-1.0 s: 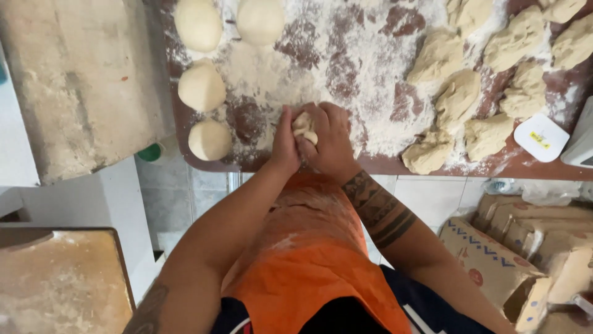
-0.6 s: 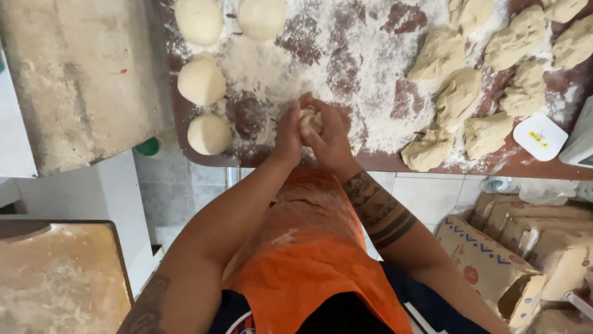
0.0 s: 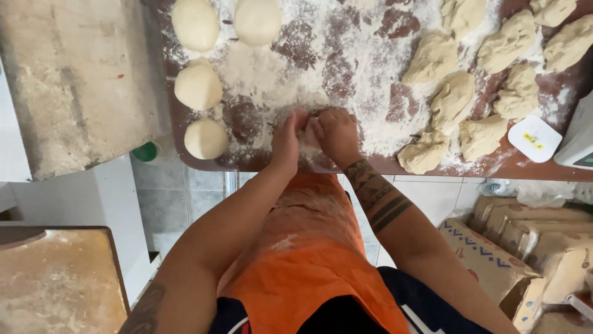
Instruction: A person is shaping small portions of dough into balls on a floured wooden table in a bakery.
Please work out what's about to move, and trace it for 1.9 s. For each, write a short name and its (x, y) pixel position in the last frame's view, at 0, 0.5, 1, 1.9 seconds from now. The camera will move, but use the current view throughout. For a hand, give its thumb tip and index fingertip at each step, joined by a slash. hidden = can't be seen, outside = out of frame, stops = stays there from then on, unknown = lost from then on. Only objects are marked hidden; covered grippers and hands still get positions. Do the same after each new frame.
left hand: (296, 110)/(305, 110) (288, 113)/(302, 108) (284, 117)/(306, 113) (285, 105)/(297, 103)
right hand: (312, 123)/(322, 126) (303, 131)/(304, 129) (303, 132)/(313, 136) (306, 129)/(310, 128)

